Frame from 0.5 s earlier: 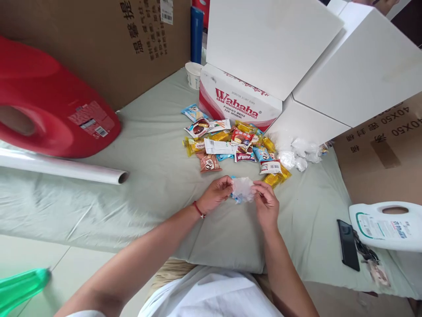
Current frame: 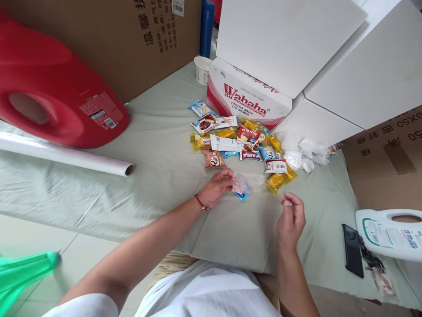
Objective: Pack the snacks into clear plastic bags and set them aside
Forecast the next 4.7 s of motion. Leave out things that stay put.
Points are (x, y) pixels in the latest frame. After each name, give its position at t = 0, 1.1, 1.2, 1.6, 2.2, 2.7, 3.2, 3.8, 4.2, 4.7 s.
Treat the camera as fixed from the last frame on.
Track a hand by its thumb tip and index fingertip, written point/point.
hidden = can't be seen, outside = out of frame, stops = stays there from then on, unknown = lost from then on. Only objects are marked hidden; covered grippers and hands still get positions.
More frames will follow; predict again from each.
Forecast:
clear plastic wrap sheet: (249, 184) (250, 186) (250, 187) (249, 193) (251, 192) (242, 219) (229, 225) (244, 221) (238, 212) (235, 211)
left hand: (238, 179)/(232, 180) (238, 178)/(234, 183) (233, 172)/(227, 177) (220, 161)/(215, 168) (228, 176)/(225, 182) (204, 196)/(198, 203) unknown
right hand: (284, 202)/(285, 194) (253, 190)/(254, 188) (260, 192)/(261, 190) (274, 213)/(275, 211) (235, 202)/(238, 194) (275, 212)/(274, 213) (242, 181)/(236, 183) (226, 183)/(224, 185) (233, 170)/(231, 172) (246, 247)/(239, 235)

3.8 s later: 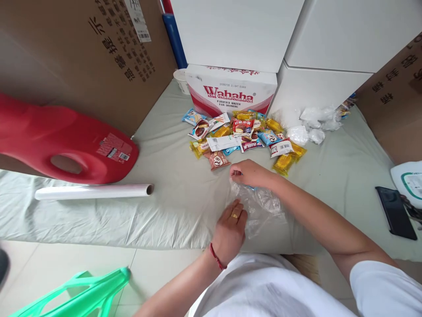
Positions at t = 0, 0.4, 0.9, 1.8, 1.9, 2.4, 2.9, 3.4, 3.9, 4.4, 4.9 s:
clear plastic wrap sheet: (256, 208) (249, 202) (246, 203) (257, 203) (258, 202) (257, 199) (250, 203) (248, 207) (243, 210) (238, 216) (246, 212)
left hand: (236, 223)/(249, 218) (234, 215)/(242, 201) (233, 211)/(229, 192) (236, 212)/(229, 190) (235, 212)/(228, 189) (221, 207)/(220, 187) (212, 193)/(211, 183) (228, 185)/(231, 181) (230, 183)/(231, 174) (226, 184)/(232, 174) (224, 181)/(226, 175)
right hand: (233, 178)/(232, 180) (236, 164)/(235, 166) (264, 231)/(255, 222) (270, 166)/(273, 167) (268, 163)/(270, 165) (229, 226)/(220, 218) (217, 244)/(210, 227) (220, 246)/(213, 235) (273, 238)/(264, 231) (246, 195)/(238, 181) (272, 167)/(266, 164)

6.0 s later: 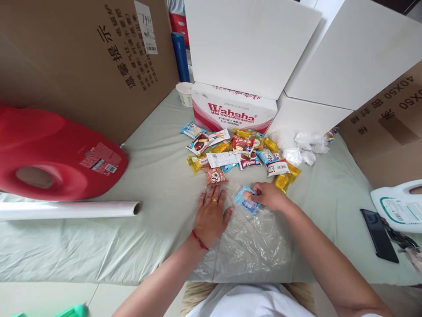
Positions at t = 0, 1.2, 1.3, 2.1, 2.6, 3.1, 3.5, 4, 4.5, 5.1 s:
clear plastic wrap sheet: (249, 236) (241, 236) (241, 230) (235, 235) stops
blue square snack packet: (248, 200) (218, 136) stops
brown snack packet: (216, 176) (216, 176) (216, 176) (220, 172) (240, 177) stops
long white snack packet: (224, 158) (224, 158) (224, 158) (224, 158) (224, 158) (248, 150) (229, 214) (238, 217) (221, 219) (221, 219)
yellow snack packet: (198, 162) (198, 162) (198, 162) (198, 162) (198, 162) (198, 162) (198, 162) (198, 162) (198, 162) (209, 180)
left hand: (231, 206)/(225, 190) (230, 203)/(227, 189) (230, 204)/(227, 189) (230, 205)/(228, 190) (230, 205)/(228, 190) (229, 204)/(228, 190) (221, 202)/(228, 190) stops
right hand: (251, 198)/(257, 197) (243, 205)/(237, 188) (251, 200)/(247, 186) (222, 175)/(220, 167) (235, 168)/(232, 161) (251, 158)/(246, 153) (244, 223)/(237, 213) (245, 230)/(232, 222) (229, 190)/(222, 186) (219, 182)/(217, 182)

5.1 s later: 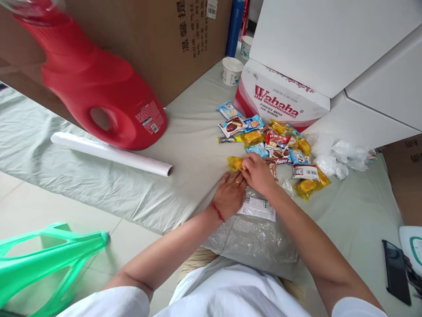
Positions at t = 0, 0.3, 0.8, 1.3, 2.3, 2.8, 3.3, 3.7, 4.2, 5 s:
clear plastic wrap sheet: (252, 225) (252, 225) (252, 225) (252, 225) (252, 225) (252, 225) (252, 225) (264, 217) (257, 202) (278, 204)
yellow snack packet: (237, 164) (290, 185) (254, 207) (257, 207) (256, 206) (254, 205) (261, 207) stops
left hand: (245, 188)/(249, 178) (246, 188)/(250, 177) (244, 185)/(248, 177) (249, 186)/(248, 177) (236, 173)/(244, 175) (242, 178)/(245, 176) (239, 175)/(244, 175) (239, 173)/(244, 175) (228, 191)/(231, 171) (224, 191)/(224, 207)
right hand: (246, 168)/(243, 168) (285, 193)/(292, 177) (262, 218)/(259, 201) (288, 234)/(283, 224) (257, 215)/(253, 196) (253, 214)/(251, 193) (272, 262)/(268, 251) (286, 235)/(281, 235) (272, 196)/(271, 201) (294, 207)/(290, 214)

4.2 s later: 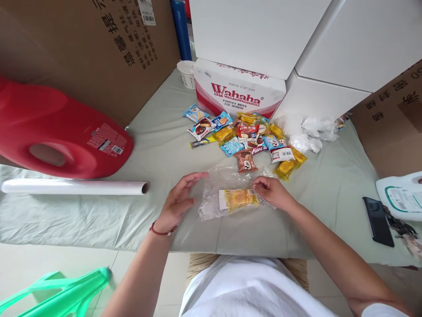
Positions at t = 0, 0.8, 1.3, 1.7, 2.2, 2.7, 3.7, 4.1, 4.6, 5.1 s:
clear plastic wrap sheet: (234, 195) (242, 193) (244, 195) (244, 195) (244, 195) (244, 195) (244, 195) (244, 195) (247, 193) (238, 191)
long white snack packet: (224, 200) (224, 200) (224, 200) (224, 200) (224, 200) (224, 200) (224, 200) (224, 200) (245, 205) (243, 201)
yellow snack packet: (241, 199) (241, 199) (239, 197) (237, 199) (243, 196) (254, 182) (243, 196) (242, 195) (243, 196) (240, 191)
left hand: (201, 193)/(204, 173) (202, 194)/(209, 209) (209, 196)/(207, 212) (210, 198)/(209, 212) (210, 202)/(207, 216) (210, 218)/(195, 219) (211, 224)/(217, 201) (217, 220)/(213, 207) (214, 207)/(212, 212) (201, 192)/(198, 191)
right hand: (252, 186)/(254, 191) (270, 190)/(271, 198) (242, 206)/(235, 188) (240, 211)/(234, 191) (242, 206)/(240, 190) (249, 194)/(249, 181) (258, 219)/(257, 223) (260, 222)/(257, 205) (276, 215)/(273, 217) (266, 185)/(265, 182)

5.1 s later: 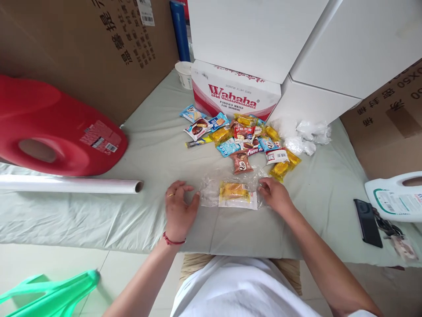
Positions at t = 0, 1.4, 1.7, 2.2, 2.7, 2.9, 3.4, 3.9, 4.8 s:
clear plastic wrap sheet: (232, 190) (240, 186) (238, 190) (232, 187) (229, 194) (228, 198) (227, 199) (230, 198) (242, 199)
brown snack packet: (241, 163) (239, 140) (228, 146) stops
long white snack packet: (237, 202) (248, 198) (249, 199) (247, 200) (227, 203) (227, 205) (226, 208) (232, 208) (246, 206)
left hand: (196, 191)/(193, 190) (238, 199)/(244, 192) (238, 199)/(244, 193) (238, 200)/(244, 194) (216, 194)/(220, 183) (213, 189)/(212, 180) (221, 180)/(216, 182) (224, 197)/(230, 193) (235, 187)/(238, 189)
right hand: (261, 186)/(260, 183) (237, 144)/(239, 134) (235, 163)/(232, 155) (239, 173)/(240, 176) (240, 203)/(226, 195) (242, 204)/(226, 201) (240, 203)/(225, 202) (240, 194)/(233, 186) (245, 178)/(241, 180)

